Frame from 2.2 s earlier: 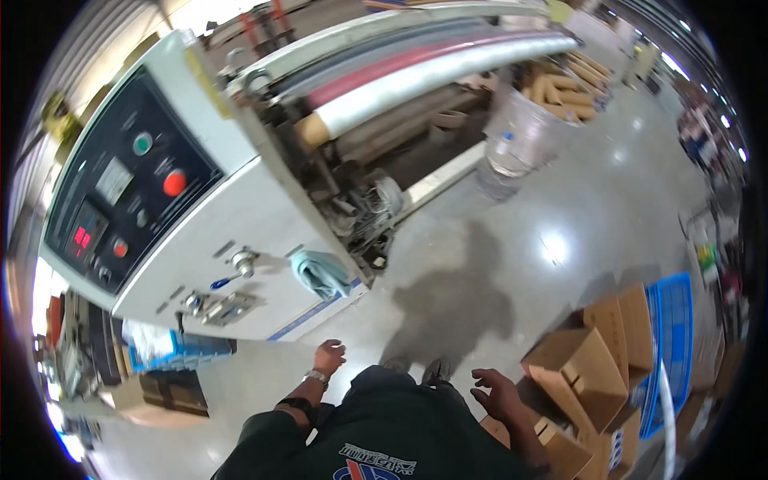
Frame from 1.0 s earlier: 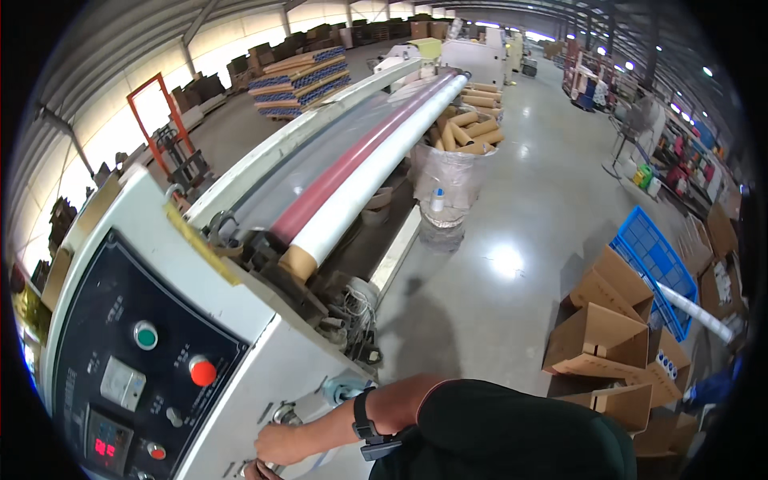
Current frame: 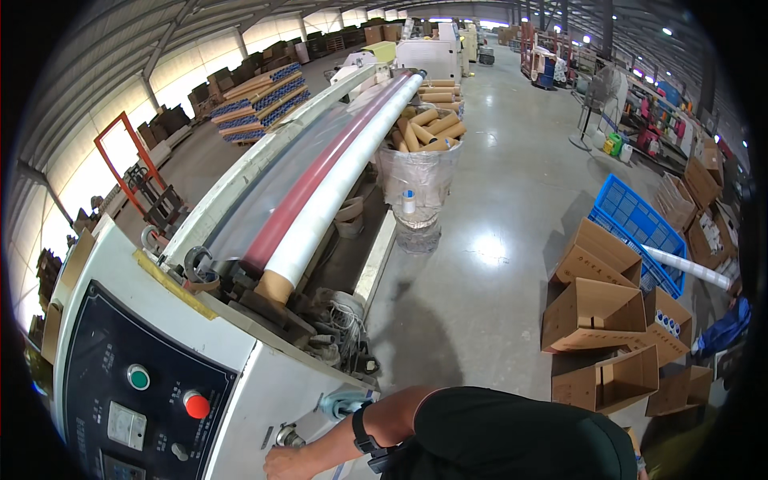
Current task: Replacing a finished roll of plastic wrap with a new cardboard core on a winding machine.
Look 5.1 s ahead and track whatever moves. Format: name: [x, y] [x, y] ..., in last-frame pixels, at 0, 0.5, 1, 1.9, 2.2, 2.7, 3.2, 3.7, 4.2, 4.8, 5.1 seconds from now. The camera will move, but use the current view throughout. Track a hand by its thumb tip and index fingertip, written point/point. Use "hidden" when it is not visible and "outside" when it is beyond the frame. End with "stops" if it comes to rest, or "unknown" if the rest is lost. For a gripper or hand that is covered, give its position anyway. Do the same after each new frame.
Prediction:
finished roll of plastic wrap: [344, 174] [344, 174] [344, 174] [344, 174] [344, 174] [372, 128] [354, 138] [352, 147] [353, 146] [332, 168] [332, 168]
small knife: hidden hidden hidden hidden hidden [290, 121] [290, 121] [290, 121] [291, 117] [303, 149] [266, 228]
blue valve lever: hidden hidden hidden [305, 422] [297, 442] hidden hidden hidden hidden hidden hidden
left hand: outside outside outside outside [358, 428]/[340, 424] [328, 238]/[307, 204] [330, 232]/[306, 209] [329, 224]/[304, 208] [330, 220]/[306, 206] [262, 265]/[253, 272] [255, 287]/[249, 290]
right hand: outside/[286, 476] outside/[286, 475] outside/[287, 476] [311, 418]/[310, 415] [404, 345]/[398, 342] [456, 214]/[451, 210] [362, 123]/[358, 118] [290, 120]/[295, 129] [292, 121]/[295, 124] [300, 156]/[298, 161] [283, 226]/[277, 232]

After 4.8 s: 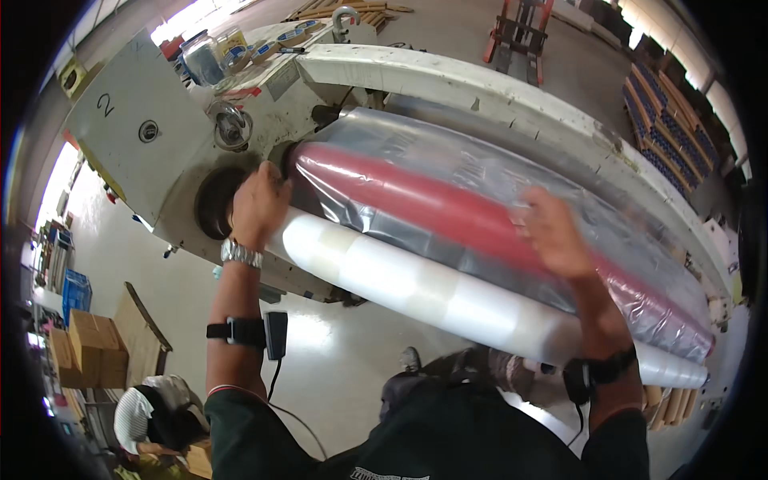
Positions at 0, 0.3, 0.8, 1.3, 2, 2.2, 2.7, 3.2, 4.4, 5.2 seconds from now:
finished roll of plastic wrap: [462, 304] [462, 304] [462, 304] [590, 365] [596, 375] [621, 356] [574, 344] [685, 358] [712, 382] [691, 369]
small knife: [518, 216] [339, 181] hidden hidden [721, 352] [703, 274] [656, 227] hidden hidden hidden
left hand: [296, 189]/[284, 180] [290, 184]/[285, 177] [280, 184]/[285, 169] [308, 226]/[302, 218] [365, 260]/[366, 260] [419, 283]/[394, 275] [351, 295]/[365, 267] [450, 220]/[438, 207] [674, 369]/[665, 355] [703, 377]/[703, 372]
right hand: [523, 208]/[517, 203] [359, 207]/[351, 197] [303, 208]/[305, 208] [651, 348]/[649, 347] [724, 350]/[723, 350] [701, 279]/[700, 271] [648, 243]/[647, 226] [638, 381]/[662, 349] [699, 385]/[704, 378] unknown

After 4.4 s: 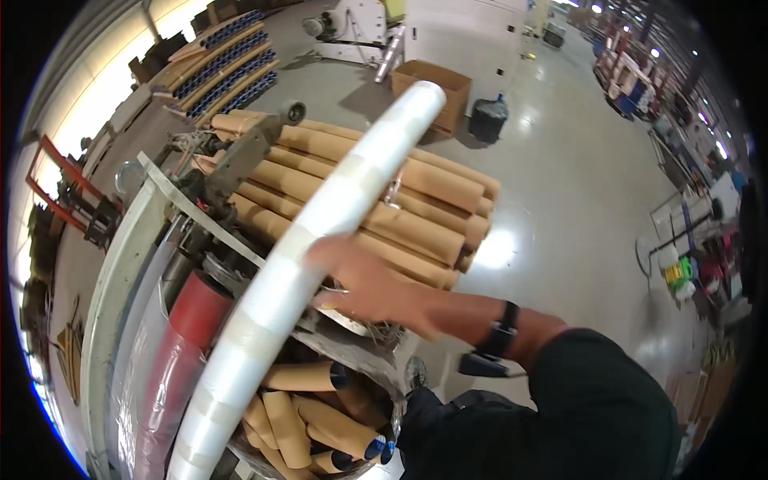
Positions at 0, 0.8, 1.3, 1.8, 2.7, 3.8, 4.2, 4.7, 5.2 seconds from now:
finished roll of plastic wrap: [294, 270] [398, 162] [514, 100] [683, 200] [619, 479] hidden hidden hidden outside
long cardboard core: hidden hidden hidden hidden hidden [344, 222] [315, 224] [385, 246] [369, 248]
left hand: [219, 448]/[218, 431] [370, 189]/[365, 181] [489, 95]/[463, 75] [720, 168]/[707, 136] [628, 421]/[632, 408] [433, 259]/[401, 250] [388, 264]/[356, 279] [498, 313]/[471, 323] [468, 278]/[440, 295]
right hand: [316, 299]/[309, 265] [483, 64]/[465, 64] [557, 130]/[552, 119] [652, 262]/[679, 247] outside [607, 331]/[603, 331] [582, 248]/[575, 246] [449, 305]/[437, 305] [463, 280]/[448, 276]

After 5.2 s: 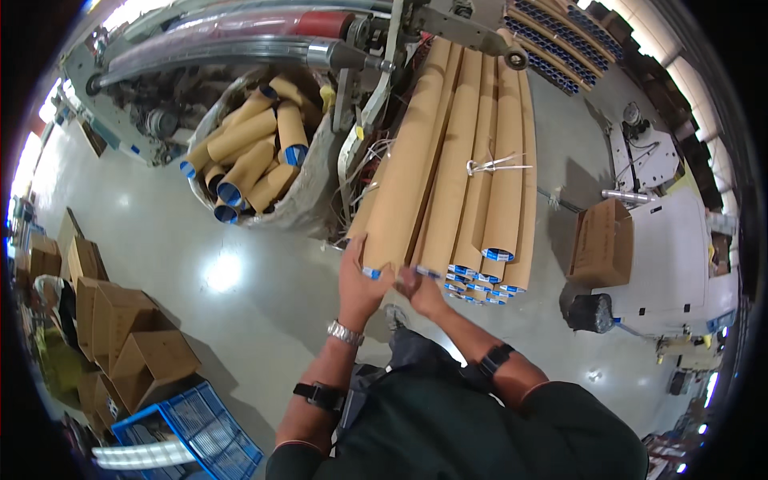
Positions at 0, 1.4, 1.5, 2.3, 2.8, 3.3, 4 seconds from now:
long cardboard core: [406, 156] [529, 210] [561, 197] [393, 99] [274, 39] [266, 47] [208, 59]
short cardboard tube: [246, 172] [246, 172] [246, 172] [252, 159] [235, 123] [506, 170] [305, 53]
left hand: [390, 270]/[367, 237] [377, 175]/[390, 162] [439, 120]/[443, 117] [255, 187]/[238, 167] [207, 142]/[219, 109] [244, 57]/[249, 32] [203, 63]/[206, 41]
right hand: [398, 285]/[402, 271] [638, 268]/[626, 254] [647, 284]/[640, 268] [578, 158]/[559, 146] [264, 158]/[246, 124] [515, 217]/[535, 175] [294, 76]/[298, 48]

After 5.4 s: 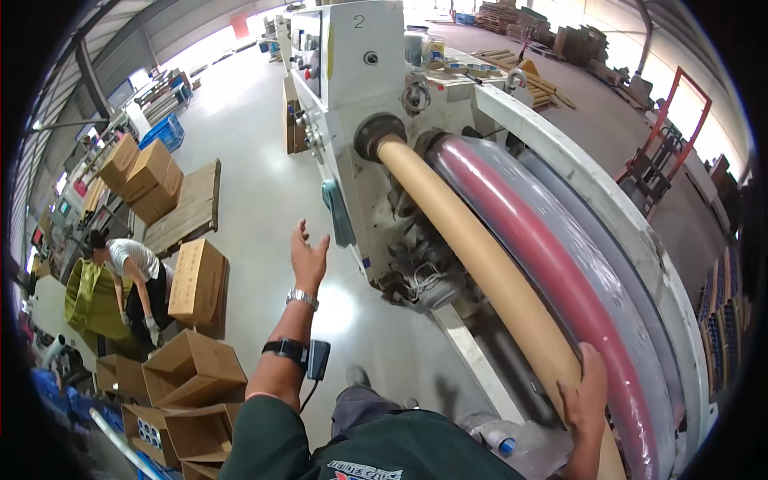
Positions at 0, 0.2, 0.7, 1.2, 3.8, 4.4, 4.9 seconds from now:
long cardboard core: [504, 282] [515, 293] stops
left hand: [331, 242]/[308, 224] [324, 174]/[304, 161] [296, 124]/[296, 124] [298, 119]/[299, 115] unknown
right hand: [565, 385]/[588, 349] [571, 325]/[597, 295] [564, 274]/[590, 271] [551, 266]/[586, 271] [532, 263]/[568, 259] [395, 313]/[423, 314] [403, 321]/[426, 320]

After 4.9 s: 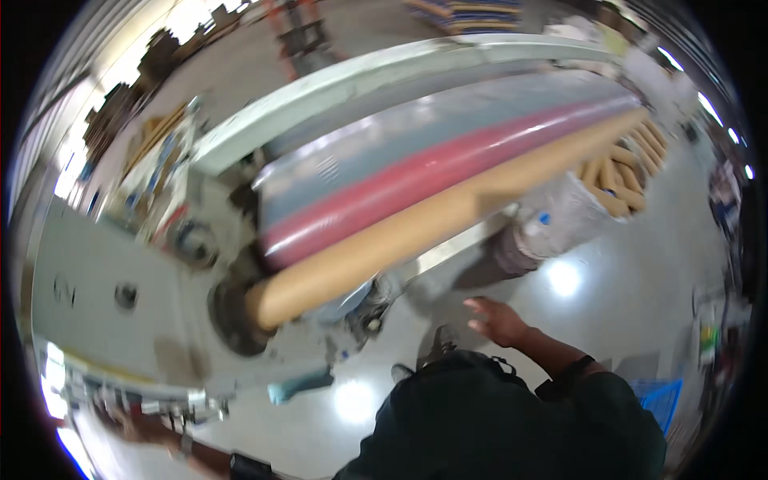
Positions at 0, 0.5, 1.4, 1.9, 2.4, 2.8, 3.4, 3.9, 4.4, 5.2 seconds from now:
left hand: [106, 408]/[96, 403] [123, 411]/[97, 413] [118, 401]/[102, 400] [231, 432]/[207, 414] [382, 396]/[376, 388] [412, 356]/[401, 350] unknown
right hand: [470, 326]/[466, 303] [461, 334]/[456, 315] [458, 349]/[458, 327] [475, 360]/[476, 341] [525, 356]/[524, 352] [539, 347]/[534, 347] [490, 343]/[488, 342] [470, 367]/[469, 365] [484, 370]/[482, 368] [498, 408]/[499, 401]

